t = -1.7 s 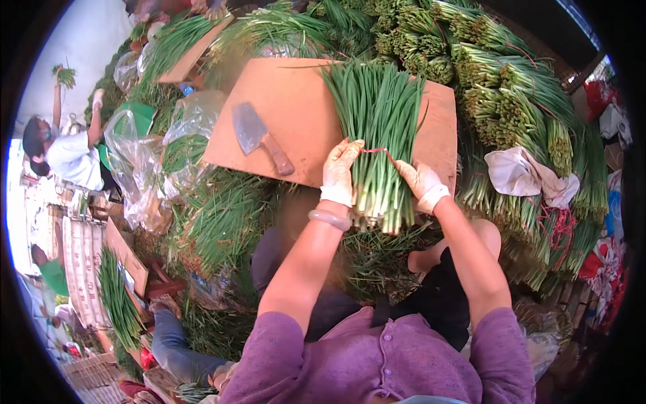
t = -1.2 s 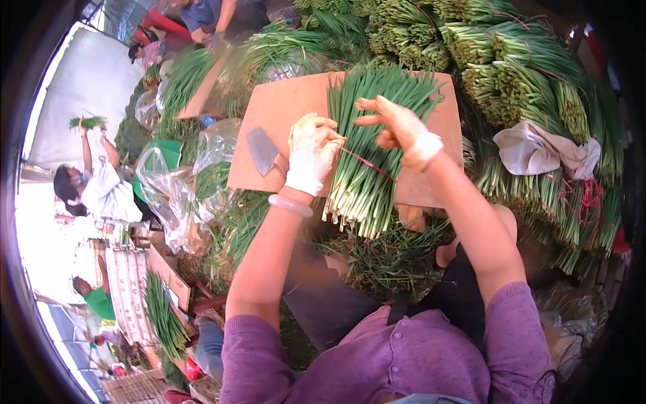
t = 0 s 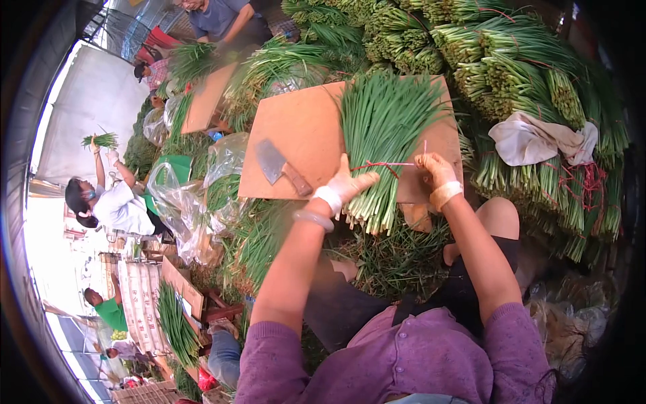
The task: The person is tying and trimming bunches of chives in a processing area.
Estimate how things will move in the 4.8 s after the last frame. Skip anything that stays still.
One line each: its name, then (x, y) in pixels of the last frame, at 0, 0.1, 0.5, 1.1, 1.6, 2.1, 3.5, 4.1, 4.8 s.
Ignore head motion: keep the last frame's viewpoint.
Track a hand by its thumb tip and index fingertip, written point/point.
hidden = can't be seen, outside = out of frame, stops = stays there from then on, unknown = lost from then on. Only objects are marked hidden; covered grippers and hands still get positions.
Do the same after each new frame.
bunch of green chives: (384, 141) (385, 142) (410, 182) (378, 117) (361, 106) (349, 98) (365, 144) stops
red string: (382, 165) (388, 168) (411, 229) (387, 210) (368, 177) hidden (344, 167) (348, 168) (349, 168)
left hand: (374, 176)/(338, 152) (373, 154)/(345, 146) (400, 219)/(384, 181) (379, 182)/(357, 131) (359, 144)/(346, 120) (355, 139)/(338, 116) (344, 214)/(341, 203) (354, 214)/(363, 201) (348, 199)/(346, 187)
right hand: (421, 156)/(420, 158) (423, 176)/(421, 178) (439, 214)/(437, 216) (429, 140)/(409, 128) (395, 129)/(387, 121) (388, 117)/(378, 115) (349, 165)/(351, 166) (353, 158)/(352, 163) (355, 157)/(354, 163)

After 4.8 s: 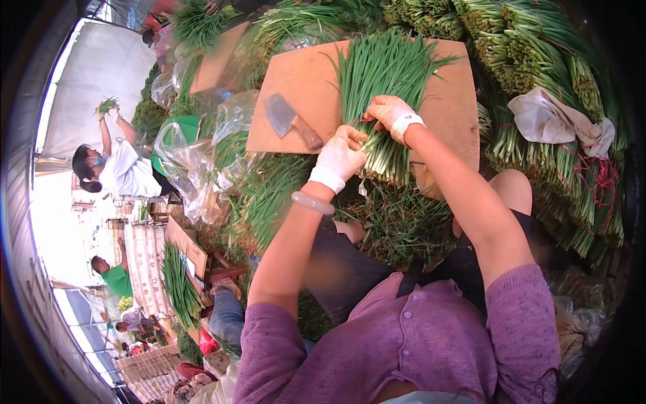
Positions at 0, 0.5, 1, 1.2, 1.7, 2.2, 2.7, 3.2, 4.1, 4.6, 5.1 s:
left hand: (361, 152)/(359, 139) (350, 260)/(356, 254) (365, 250)/(366, 250) (370, 213)/(372, 209) (366, 259)/(361, 260) (347, 155)/(338, 154) (342, 172)/(344, 169) (356, 150)/(347, 144) (360, 141)/(359, 144) (355, 142)/(357, 138) (354, 142)/(350, 136)

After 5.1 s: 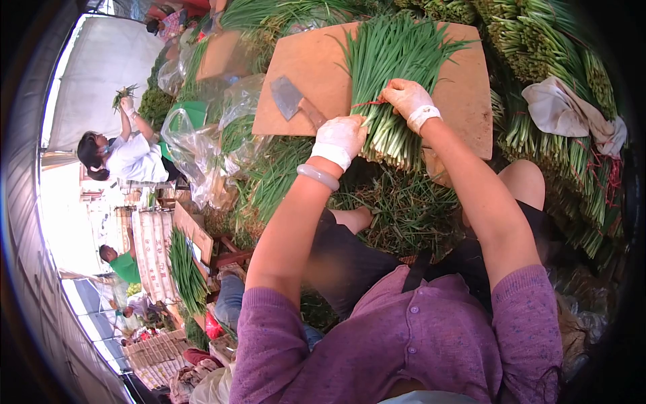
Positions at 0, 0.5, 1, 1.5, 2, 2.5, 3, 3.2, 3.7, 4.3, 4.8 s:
bunch of green chives: (390, 80) (390, 80) (390, 80) (390, 80) (390, 80) (390, 80) (390, 80) (390, 80) (390, 79) (388, 75) (401, 88)
red string: (371, 102) (372, 102) (372, 102) (371, 102) (372, 103) (372, 103) (379, 97) (372, 101) (366, 101) (362, 98) (393, 120)
left hand: (362, 124)/(358, 118) (362, 122)/(359, 129) (350, 269)/(349, 259) (354, 141)/(347, 131) (344, 127)/(341, 126) (342, 177)/(349, 170) (371, 96)/(370, 96) (348, 62)/(348, 60) (390, 146)/(386, 131) (388, 131)/(348, 85) (388, 136)/(355, 86)
right hand: (385, 91)/(386, 98) (385, 92)/(386, 97) (384, 93)/(386, 99) (386, 94)/(387, 100) (385, 94)/(388, 99) (383, 93)/(386, 99) (384, 95)/(388, 100) (384, 93)/(389, 96) (367, 85)/(371, 90) (361, 79)/(364, 87) (430, 131)/(431, 134)

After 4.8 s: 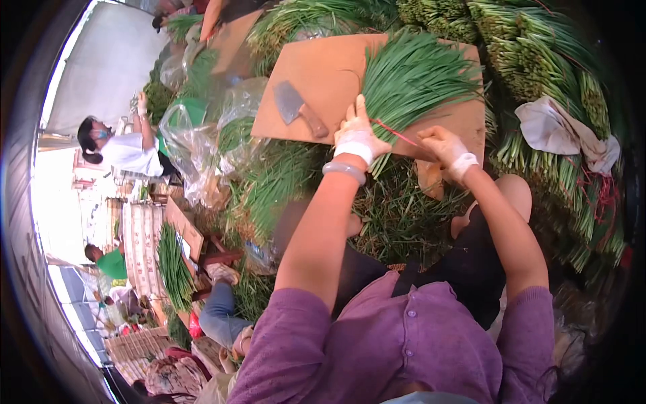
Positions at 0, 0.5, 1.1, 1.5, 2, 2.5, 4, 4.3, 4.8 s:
bunch of green chives: (399, 101) (395, 84) (414, 90) (405, 99) (420, 88) (413, 83) (408, 90) (408, 90) (414, 89)
cleaver with wooden handle: (295, 106) (295, 106) (295, 106) (295, 106) (295, 106) (295, 106) (285, 93) (307, 56) (489, 94)
red string: (390, 130) (374, 112) (377, 107) (386, 128) (400, 130) (392, 119) (389, 124) (380, 114) (394, 129)
left hand: (384, 146)/(356, 96) (375, 156)/(357, 106) (392, 137)/(354, 83) (396, 134)/(357, 96) (403, 133)/(382, 82) (397, 127)/(374, 80) (299, 123)/(284, 110) (334, 129)/(297, 90) (377, 92)/(369, 72)
right hand: (424, 143)/(425, 146) (383, 78)/(385, 87) (368, 64)/(366, 70) (404, 133)/(416, 149) (412, 100)/(409, 110) (404, 110)/(401, 115) (408, 178)/(398, 177) (366, 135)/(360, 126) (448, 142)/(455, 133)

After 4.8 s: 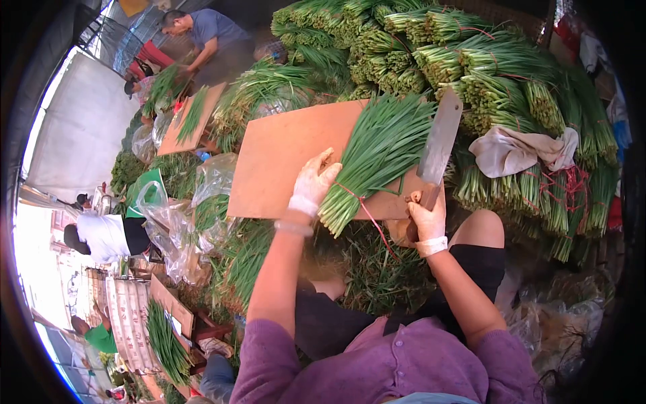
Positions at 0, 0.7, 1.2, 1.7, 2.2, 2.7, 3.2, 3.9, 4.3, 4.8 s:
bunch of green chives: (371, 159) (309, 175) (309, 185) (312, 173) (309, 179) (309, 183) (306, 179) (311, 179) (320, 176) (318, 163)
cleaver with wooden handle: (438, 151) (322, 115) (438, 139) (419, 169) (396, 172) (391, 160) (376, 138) (401, 153) (424, 113) (400, 187)
red string: (358, 199) (339, 191) (359, 147) (370, 124) (361, 127) (358, 130) (359, 128) (361, 126) (352, 168) hidden
left hand: (339, 169)/(330, 150) (307, 214)/(320, 204) (366, 208)/(373, 163) (374, 181)/(372, 136) (381, 176)/(373, 146) (379, 170)/(370, 156) (377, 173)/(370, 156) (381, 184)/(373, 144) (348, 191)/(347, 146) (322, 182)/(313, 143)
right hand: (408, 201)/(414, 191) (356, 162)/(356, 146) (441, 191)/(442, 181) (432, 214)/(434, 193) (407, 217)/(413, 193) (399, 197)/(406, 185) (389, 175)/(390, 171) (411, 178)/(409, 175) (444, 139)/(442, 134) (443, 197)/(438, 191)

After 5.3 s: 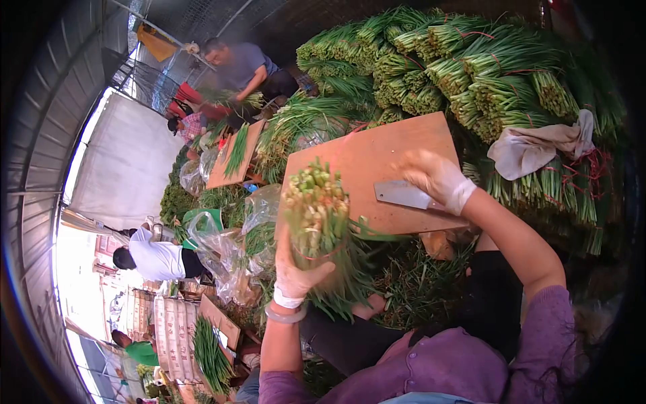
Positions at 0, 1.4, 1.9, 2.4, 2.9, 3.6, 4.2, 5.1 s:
bunch of green chives: (321, 232) (338, 274) (333, 277) (367, 261) (387, 241) (385, 257) (297, 186) hidden
red string: hidden (291, 254) (286, 258) (416, 302) (418, 322) (407, 326) hidden hidden
left hand: (332, 263)/(297, 218) (298, 270)/(304, 254) (303, 270)/(286, 257) (343, 313)/(340, 281) (376, 268)/(368, 253) (356, 274)/(343, 257) (299, 249)/(309, 221) (261, 305)/(254, 297)
right hand: (407, 183)/(401, 172) (338, 291)/(331, 284) (396, 282)/(396, 283) (415, 245)/(386, 253) (407, 248)/(405, 236) (419, 251)/(411, 244) (394, 206)/(362, 163) (520, 127)/(507, 107)

